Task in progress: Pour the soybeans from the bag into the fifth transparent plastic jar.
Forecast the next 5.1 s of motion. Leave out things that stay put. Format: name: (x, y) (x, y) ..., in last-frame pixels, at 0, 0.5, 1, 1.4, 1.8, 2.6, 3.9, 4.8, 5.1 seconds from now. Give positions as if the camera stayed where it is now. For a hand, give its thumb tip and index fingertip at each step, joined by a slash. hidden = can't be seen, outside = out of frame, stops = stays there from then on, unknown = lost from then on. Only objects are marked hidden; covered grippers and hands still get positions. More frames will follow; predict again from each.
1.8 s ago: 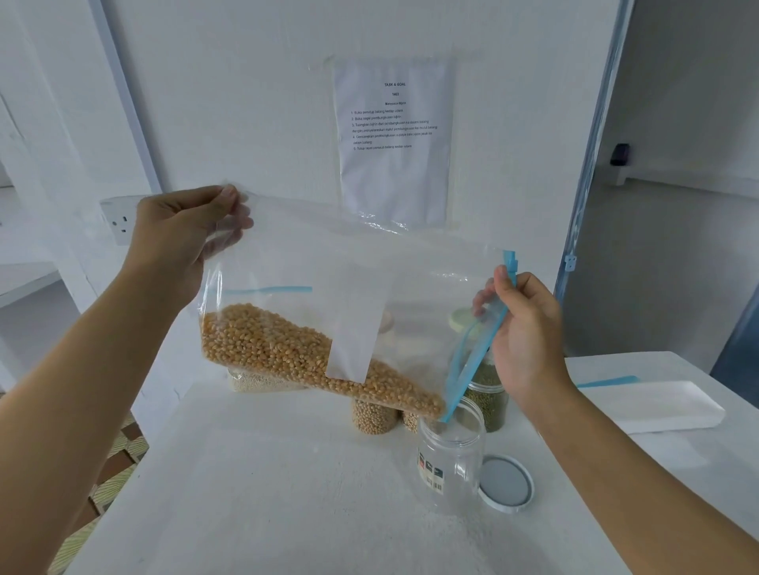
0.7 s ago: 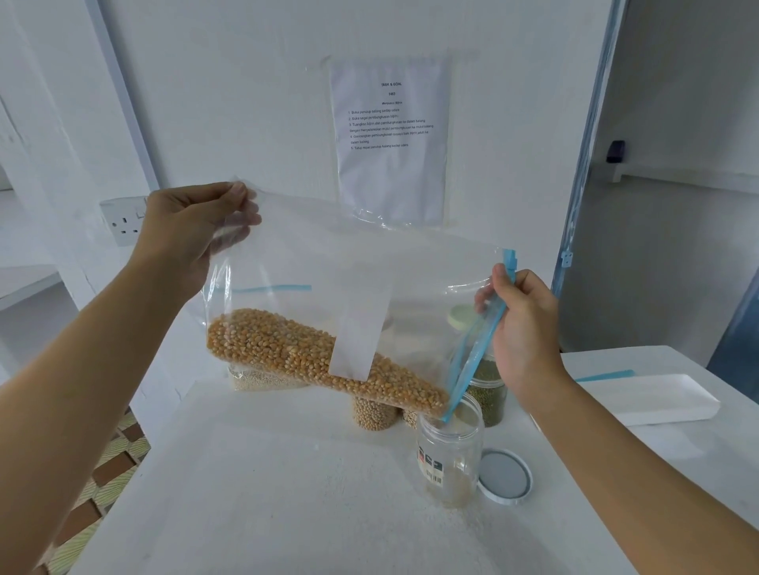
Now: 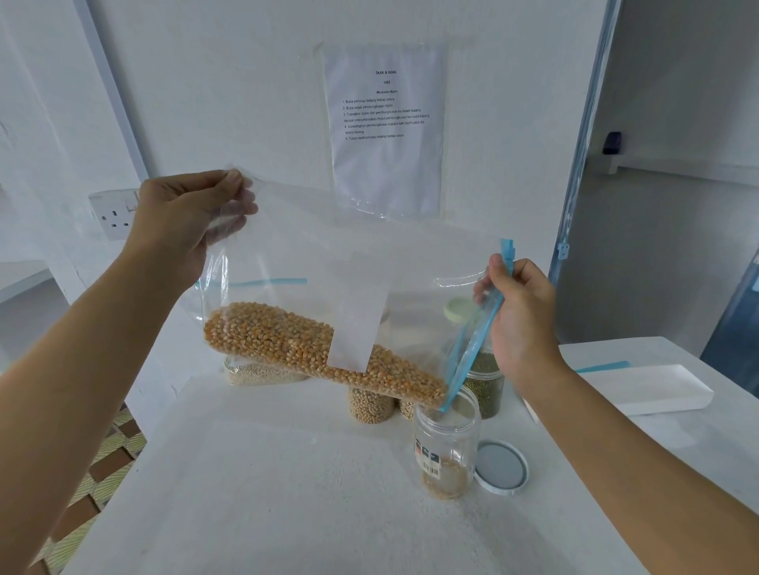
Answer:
left hand: (239, 177)/(248, 182) (244, 173)/(253, 179) (244, 173)/(253, 180) (242, 173)/(251, 180) (246, 174)/(256, 181) (248, 169)/(259, 176) (247, 163)/(258, 171) stops

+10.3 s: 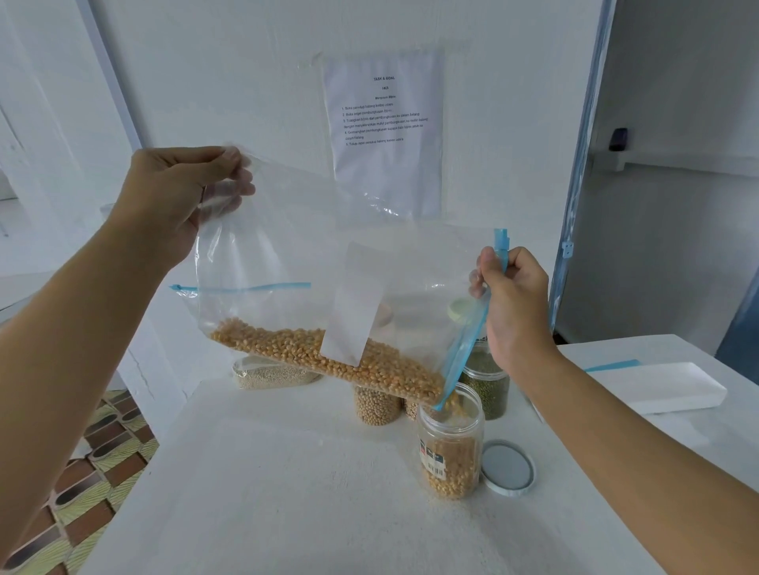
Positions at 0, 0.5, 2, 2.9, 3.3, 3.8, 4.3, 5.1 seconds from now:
left hand: (241, 159)/(251, 167) (240, 158)/(250, 166) (251, 152)/(259, 160) (254, 151)/(261, 157) (255, 152)/(264, 158) (258, 148)/(268, 156) (262, 145)/(270, 154) (255, 155)/(265, 164)

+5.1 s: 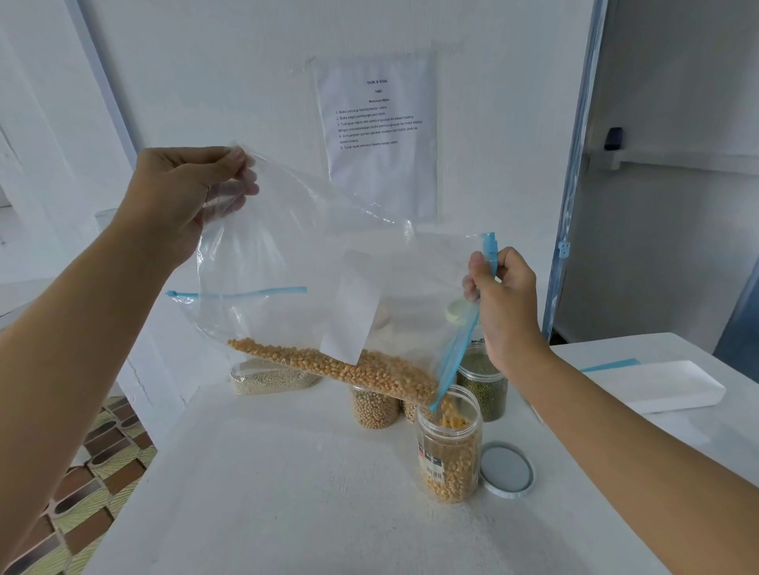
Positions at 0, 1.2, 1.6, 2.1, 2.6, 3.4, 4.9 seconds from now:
clear zip bag with blue seal: (344, 290) (347, 286) (347, 286) (347, 285) (348, 287) (357, 282) (364, 286)
left hand: (247, 161)/(257, 169) (253, 153)/(261, 162) (256, 153)/(265, 162) (253, 151)/(262, 160) (257, 151)/(265, 159) (279, 136)/(284, 142) (284, 137)/(288, 157)
right hand: (475, 252)/(481, 270) (471, 251)/(479, 269) (469, 253)/(478, 274) (470, 252)/(479, 275) (471, 256)/(482, 278) (482, 263)/(491, 286) (501, 273)/(508, 294)

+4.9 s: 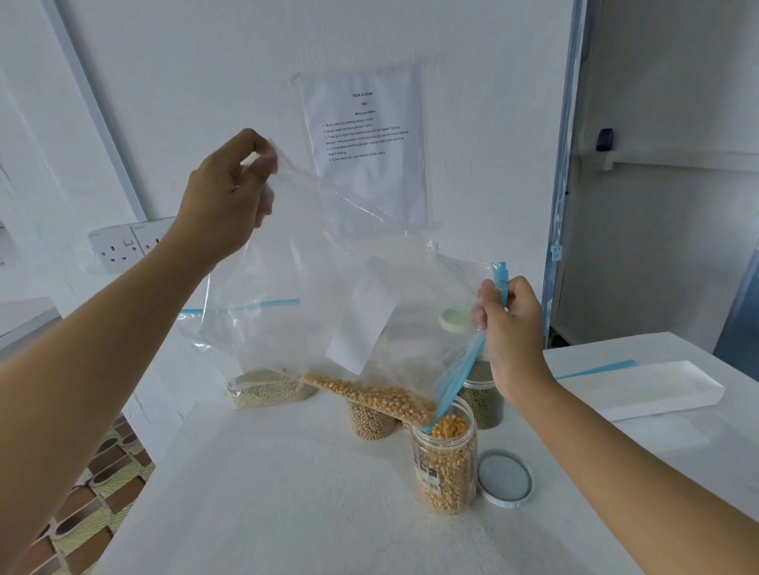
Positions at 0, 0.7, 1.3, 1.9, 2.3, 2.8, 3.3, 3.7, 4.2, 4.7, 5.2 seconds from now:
clear zip bag with blue seal: (350, 299) (351, 305) (353, 317) (351, 311) (356, 310) (356, 308) (364, 304) (366, 299) (367, 296) (378, 289) (382, 285)
left hand: (264, 155)/(270, 174) (263, 172)/(273, 188) (273, 186)/(276, 199) (277, 178)/(278, 191) (274, 173)/(276, 187) (269, 176)/(271, 187) (290, 171)/(297, 182) (303, 155)/(306, 163) (318, 153)/(321, 159) (339, 141)/(345, 143) (365, 134)/(355, 135)
right hand: (488, 281)/(495, 301) (485, 279)/(493, 300) (482, 278)/(490, 298) (480, 277)/(487, 298) (482, 278)/(489, 299) (484, 277)/(492, 299) (492, 280)/(499, 300) (496, 278)/(505, 298) (503, 281)/(510, 301) (515, 291)/(517, 310) (522, 292)/(523, 311)

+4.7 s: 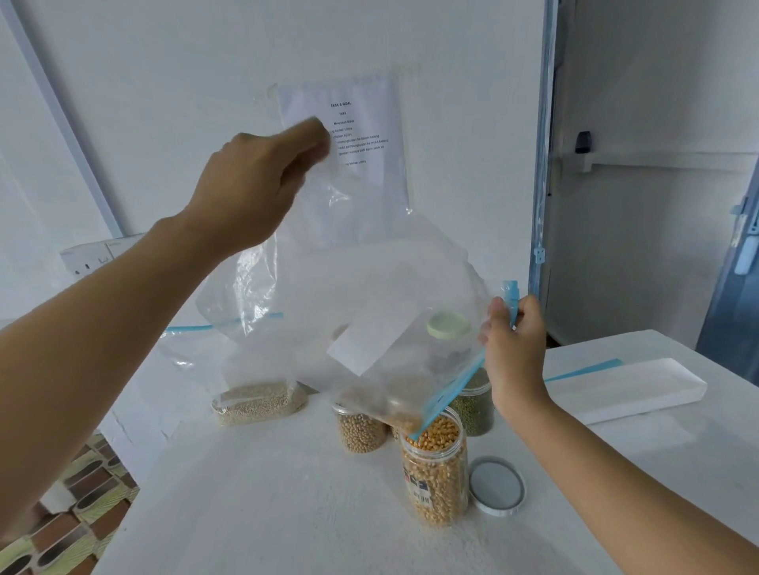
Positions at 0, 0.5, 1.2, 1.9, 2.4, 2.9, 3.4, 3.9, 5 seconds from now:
clear zip bag with blue seal: (359, 302) (363, 298) (362, 304) (357, 304) (373, 285) (371, 284) (378, 283) (372, 284) (316, 335)
left hand: (312, 155)/(318, 156) (337, 147)/(328, 147) (348, 179)/(327, 158) (294, 235)/(258, 221) (334, 200)/(305, 198) (334, 199)/(306, 193) (347, 197)/(319, 190) (333, 202)/(308, 197) (214, 307)/(207, 317)
right hand: (498, 298)/(500, 317) (505, 299)/(506, 318) (504, 295)/(507, 313) (496, 295)/(494, 315) (501, 296)/(501, 315) (497, 292)/(499, 309) (506, 294)/(507, 311) (501, 289)/(504, 308) (429, 244)/(440, 263)

